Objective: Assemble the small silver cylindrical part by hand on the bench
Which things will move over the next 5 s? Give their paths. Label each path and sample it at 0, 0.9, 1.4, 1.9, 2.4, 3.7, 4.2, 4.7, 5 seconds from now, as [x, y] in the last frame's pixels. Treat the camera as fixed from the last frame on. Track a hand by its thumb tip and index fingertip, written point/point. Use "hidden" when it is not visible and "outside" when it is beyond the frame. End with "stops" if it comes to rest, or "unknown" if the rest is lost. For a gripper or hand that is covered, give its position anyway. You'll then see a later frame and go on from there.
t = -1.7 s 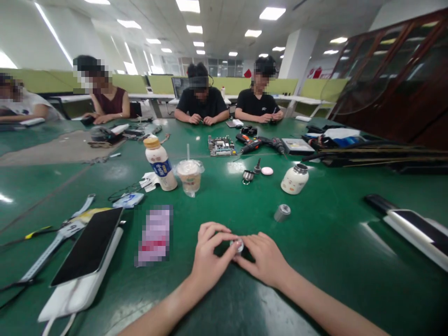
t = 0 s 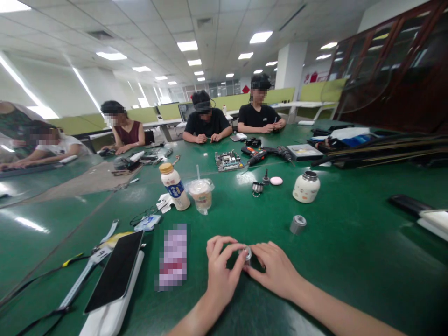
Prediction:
left hand: [242, 251]/[246, 248] [242, 249]/[248, 245] [231, 242]/[233, 237] [242, 250]/[245, 245] [242, 253]/[251, 244] [245, 254]/[245, 251] [243, 251]/[246, 250] [243, 256]/[248, 250] [244, 251]/[248, 252]

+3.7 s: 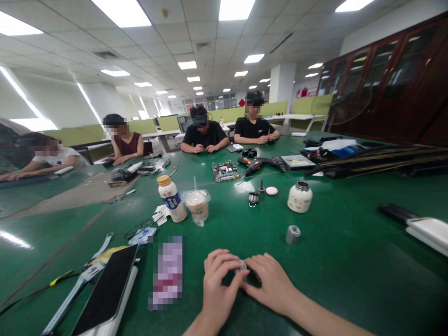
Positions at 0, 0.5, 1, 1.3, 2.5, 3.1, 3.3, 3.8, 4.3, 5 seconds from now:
left hand: [241, 268]/[242, 265] [240, 265]/[242, 264] [239, 271]/[245, 264] [241, 265]/[244, 266] [238, 264]/[241, 262] [238, 267]/[247, 258] [240, 267]/[247, 260] [222, 251]/[224, 246] [230, 257]/[232, 251] [242, 267]/[247, 261]

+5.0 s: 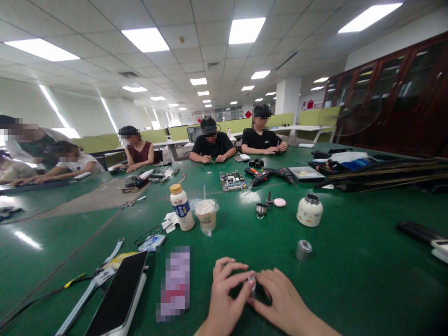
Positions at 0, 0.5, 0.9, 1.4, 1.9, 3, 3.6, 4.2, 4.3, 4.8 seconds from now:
left hand: [250, 281]/[255, 275] [246, 282]/[244, 261] [242, 275]/[240, 263] [237, 271]/[235, 263] [246, 280]/[244, 273] [238, 273]/[237, 268] [245, 283]/[246, 273] [244, 279]/[243, 272] [238, 273]/[235, 266] [234, 267]/[230, 259]

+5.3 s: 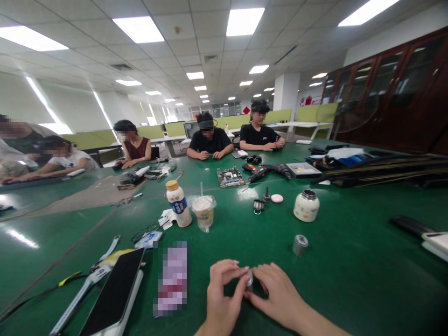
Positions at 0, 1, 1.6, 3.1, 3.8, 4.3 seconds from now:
left hand: [242, 275]/[238, 269] [234, 267]/[233, 265] [241, 276]/[241, 274] [239, 275]/[241, 272] [244, 280]/[247, 267] [231, 264]/[229, 256]

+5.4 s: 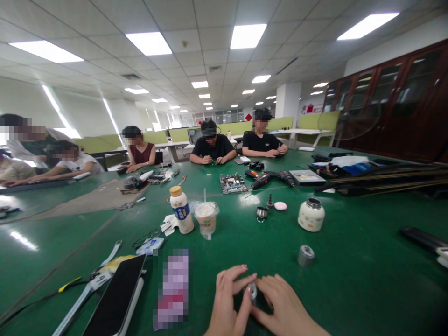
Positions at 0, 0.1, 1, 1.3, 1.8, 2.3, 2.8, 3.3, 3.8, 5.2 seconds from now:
left hand: [247, 291]/[249, 271] [248, 289]/[252, 273] [236, 274]/[236, 271] [242, 280]/[245, 276] [246, 289]/[253, 282] [242, 281]/[242, 277] [234, 275]/[237, 268] [233, 282]/[244, 273] [242, 284]/[244, 280] [246, 292]/[251, 278]

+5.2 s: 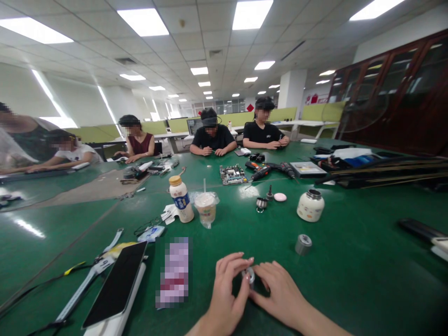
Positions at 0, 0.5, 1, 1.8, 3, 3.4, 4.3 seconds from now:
left hand: [244, 277]/[250, 264] [246, 277]/[249, 266] [235, 264]/[233, 259] [243, 272]/[239, 267] [233, 260]/[230, 254] [245, 274]/[242, 264] [232, 260]/[229, 251]

